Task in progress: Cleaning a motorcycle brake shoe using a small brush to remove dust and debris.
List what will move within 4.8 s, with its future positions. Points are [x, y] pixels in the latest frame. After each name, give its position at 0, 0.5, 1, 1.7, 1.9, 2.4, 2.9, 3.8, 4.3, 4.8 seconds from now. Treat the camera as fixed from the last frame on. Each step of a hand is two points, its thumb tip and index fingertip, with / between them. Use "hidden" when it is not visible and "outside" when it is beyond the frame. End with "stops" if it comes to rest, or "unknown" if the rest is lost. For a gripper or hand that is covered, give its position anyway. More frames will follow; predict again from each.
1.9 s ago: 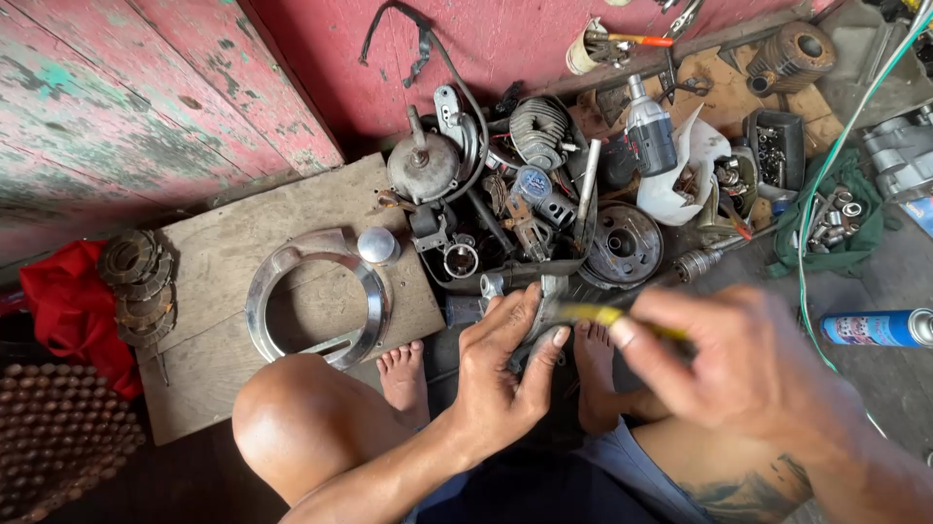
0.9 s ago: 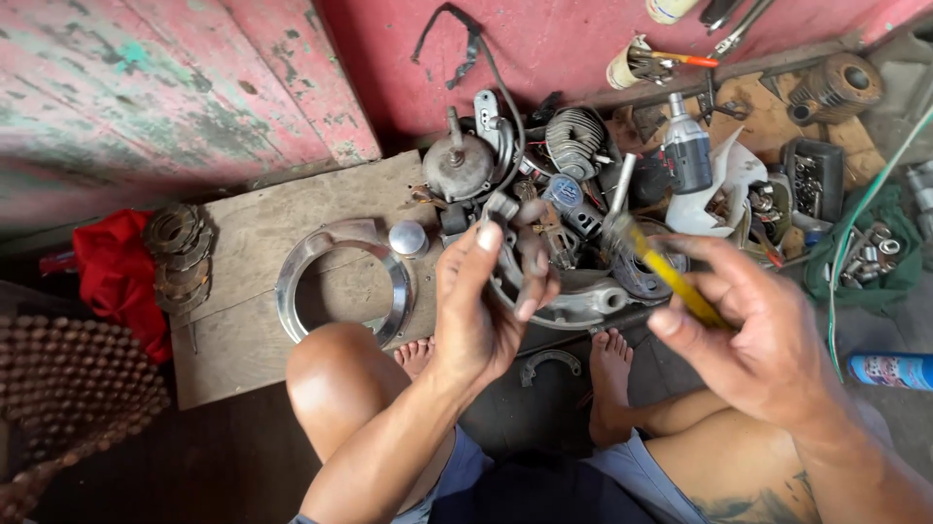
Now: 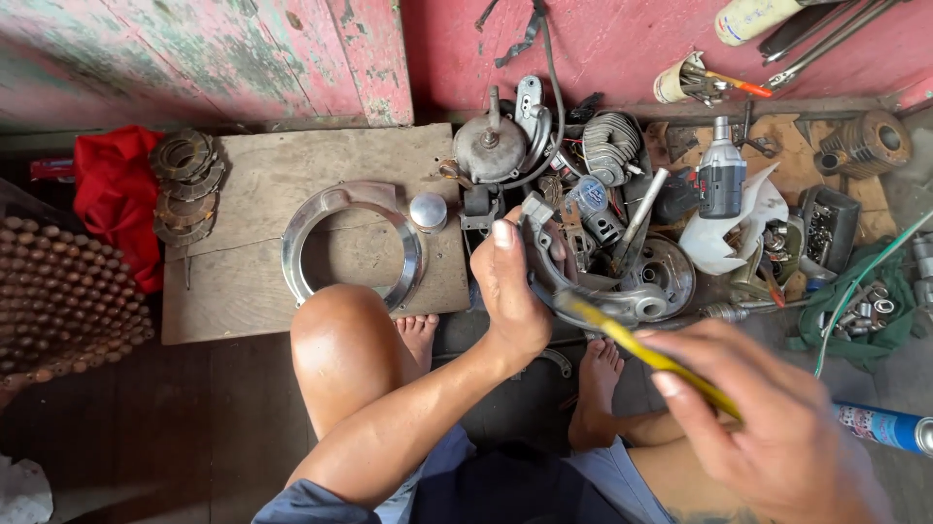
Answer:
curved grey metal brake shoe: [566, 297] [577, 295] [583, 309] [555, 276] [567, 286] [570, 278] [577, 286] [581, 290] [586, 294] [569, 287]
small yellow-handled wire brush: [644, 352] [618, 347] [626, 343] [608, 324] [607, 321] [591, 310] [589, 305] [594, 302] [603, 301] [617, 328]
left hand: [501, 227]/[562, 256] [535, 255]/[571, 264] [542, 250]/[566, 279] [508, 215]/[543, 249] [516, 229]/[551, 254] [520, 236]/[559, 247] [520, 252]/[557, 266] [528, 257]/[562, 270] [534, 254]/[573, 272] [512, 229]/[551, 252]
right hand: [663, 382]/[643, 336] [663, 392]/[634, 363] [650, 377]/[630, 343] [628, 361]/[611, 325] [611, 344]/[599, 316] [604, 346]/[599, 327] [604, 344]/[599, 321] [608, 341]/[604, 321] [616, 344]/[612, 320] [643, 372]/[623, 339]

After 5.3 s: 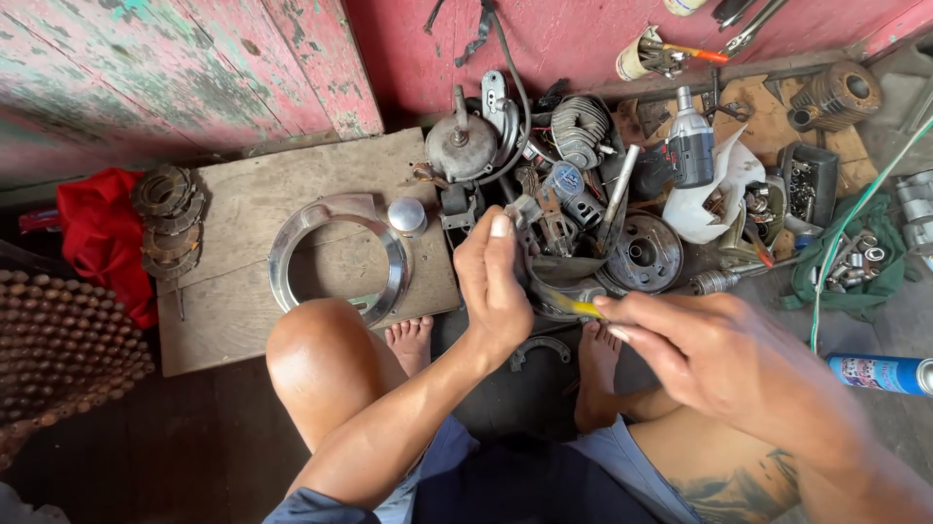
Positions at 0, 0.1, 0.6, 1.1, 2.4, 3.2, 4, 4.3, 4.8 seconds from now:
curved grey metal brake shoe: [542, 285] [535, 273] [548, 281] [522, 272] [571, 283] [614, 323] [567, 265] [569, 250] [561, 257]
small yellow-handled wire brush: [592, 310] [573, 299] [625, 325] [614, 307] [651, 216] [618, 235] [584, 289] [570, 269] [573, 263]
left hand: [500, 222]/[501, 265] [476, 221]/[516, 248] [534, 221]/[532, 263] [493, 198]/[527, 184] [506, 296]/[532, 269] [636, 365]/[630, 313] [591, 289]/[574, 242] [594, 275]/[577, 240] [591, 277]/[563, 267]
right hand: [628, 340]/[601, 310] [586, 329]/[578, 313] [655, 342]/[624, 320] [654, 335]/[626, 304] [653, 245]/[630, 238] [620, 263]/[607, 221] [615, 332]/[591, 292] [602, 314]/[586, 281] [611, 301]/[583, 266]

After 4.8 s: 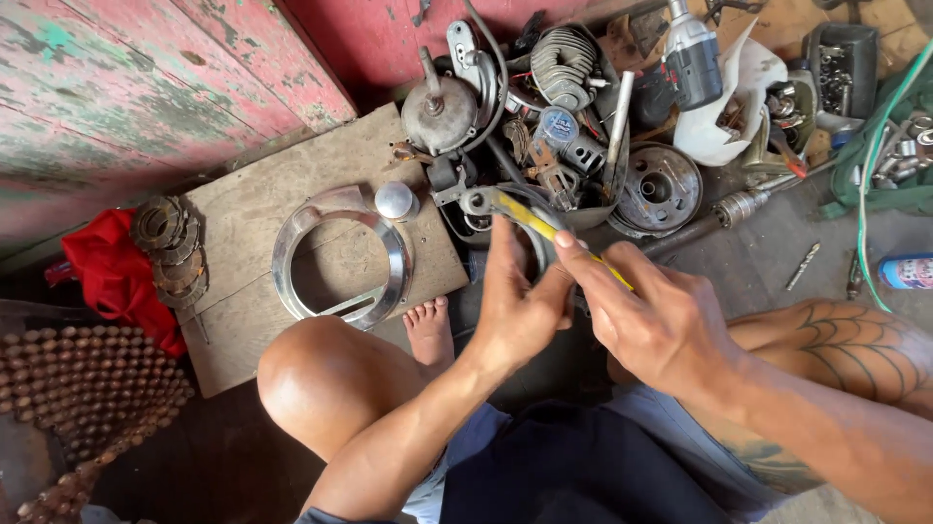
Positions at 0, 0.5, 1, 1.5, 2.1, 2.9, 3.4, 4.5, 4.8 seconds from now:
curved grey metal brake shoe: [542, 230] [532, 227] [528, 219] [522, 212] [529, 223] [559, 254] [574, 320] [542, 305] [542, 294]
small yellow-handled wire brush: [554, 236] [544, 230] [542, 225] [538, 222] [560, 268] [676, 207] [696, 234] [623, 267] [627, 262]
left hand: [578, 247]/[547, 240] [560, 240]/[537, 233] [558, 241]/[536, 214] [554, 229]/[528, 218] [563, 247]/[541, 228] [587, 280]/[566, 251] [582, 299]/[594, 279] [575, 292]/[549, 298] [576, 285]/[556, 287]
right hand: [604, 270]/[563, 239] [595, 272]/[549, 234] [604, 268]/[547, 228] [601, 259]/[541, 226] [580, 309]/[607, 333] [684, 248]/[662, 243] [715, 246]/[698, 228] [634, 272]/[648, 289] [649, 279]/[646, 277]

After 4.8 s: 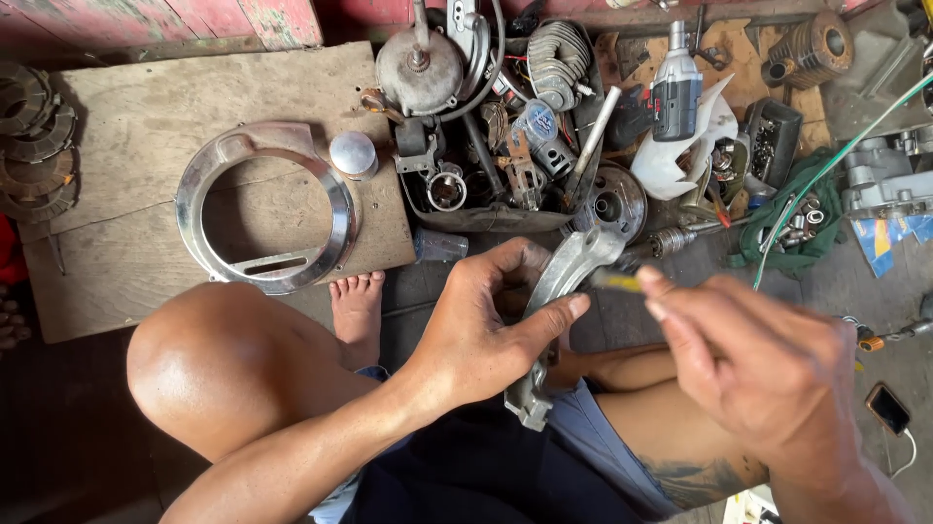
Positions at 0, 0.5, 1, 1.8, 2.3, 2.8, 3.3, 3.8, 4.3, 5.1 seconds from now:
curved grey metal brake shoe: [547, 303] [556, 311] [560, 316] [569, 313] [561, 302] [561, 304] [564, 301] [572, 293] [542, 258] [532, 256]
small yellow-handled wire brush: [639, 285] [646, 289] [629, 297] [627, 325] [630, 330] [631, 336] [625, 340] [624, 346] [641, 367] [626, 348]
left hand: [586, 300]/[564, 298] [591, 289]/[561, 291] [584, 284]/[564, 271] [590, 281]/[572, 287] [582, 267]/[555, 269] [586, 274]/[568, 251] [591, 274]/[569, 249] [592, 272]/[556, 239] [532, 247]/[514, 224] [506, 244]/[495, 226]
right hand: [660, 309]/[655, 305] [642, 302]/[641, 274] [630, 313]/[622, 342] [619, 331]/[621, 383] [629, 338]/[638, 380] [619, 348]/[636, 399] [615, 355]/[627, 398] [610, 352]/[640, 394] [627, 369]/[663, 420] [618, 355]/[628, 393]

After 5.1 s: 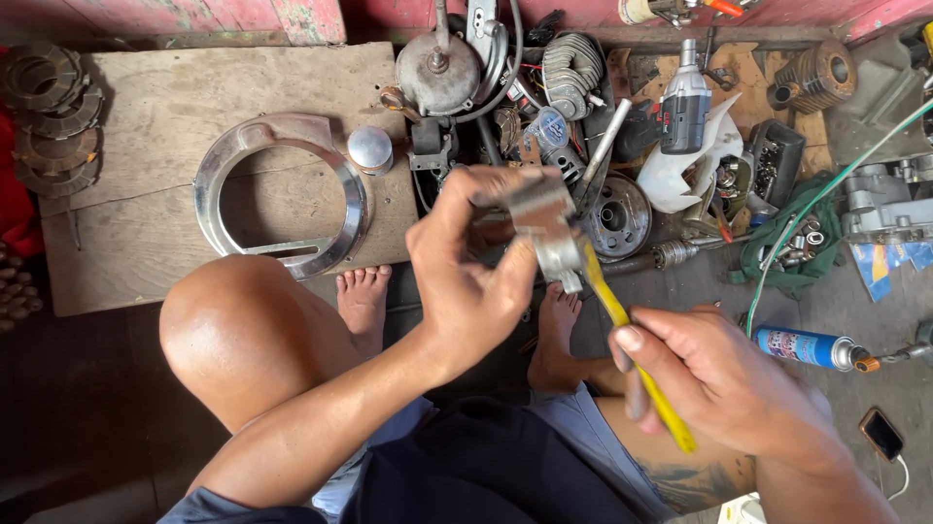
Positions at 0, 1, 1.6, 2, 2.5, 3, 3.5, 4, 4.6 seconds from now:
curved grey metal brake shoe: [548, 233] [566, 257] [590, 274] [586, 268] [588, 270] [597, 267] [583, 260] [567, 243] [563, 242]
small yellow-handled wire brush: [630, 335] [638, 307] [622, 292] [616, 283] [617, 281] [637, 293] [624, 277] [645, 329] [616, 293]
left hand: [525, 221]/[515, 203] [586, 238]/[551, 209] [598, 247]/[553, 230] [595, 238]/[549, 234] [600, 239]/[559, 231] [604, 238]/[552, 236] [589, 222]/[553, 232] [587, 225]/[543, 207] [570, 217]/[525, 221]
right hand: [623, 340]/[630, 379] [651, 329]/[661, 371] [633, 320]/[658, 355] [625, 309]/[646, 339] [623, 309]/[643, 338] [642, 312]/[677, 373] [628, 303]/[658, 363] [646, 331]/[679, 393] [624, 311]/[664, 350]

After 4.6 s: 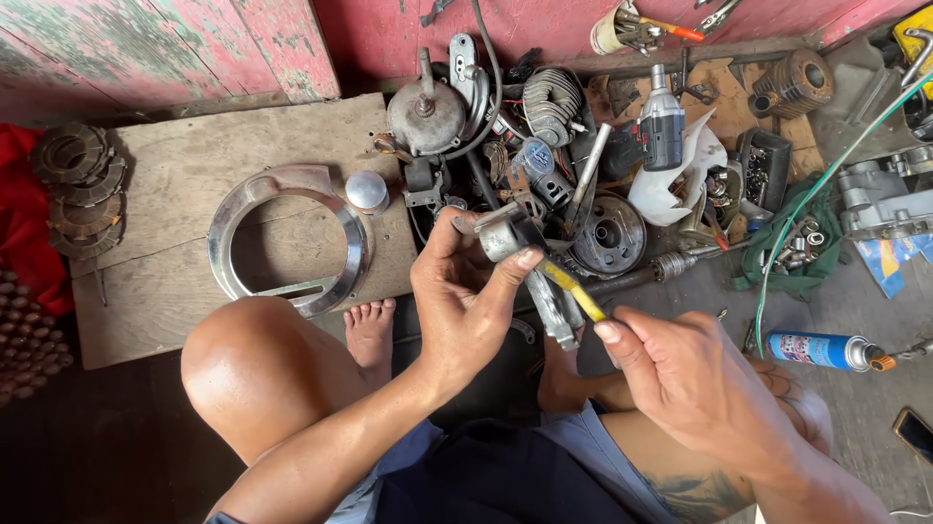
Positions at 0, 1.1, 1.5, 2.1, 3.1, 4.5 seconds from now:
curved grey metal brake shoe: [531, 271] [508, 262] [513, 263] [513, 231] [540, 301] [529, 291]
small yellow-handled wire brush: [595, 313] [603, 329] [604, 327] [681, 302] [631, 295] [604, 325]
left hand: [535, 249]/[496, 254] [509, 254]/[480, 230] [507, 265]/[481, 239] [489, 230]/[511, 177] [533, 244]/[571, 284] [530, 240]/[519, 312]
right hand: [602, 330]/[645, 365] [611, 339]/[654, 407] [602, 323]/[630, 388] [697, 295]/[658, 348] [645, 312]/[639, 315] [615, 346]/[644, 350]

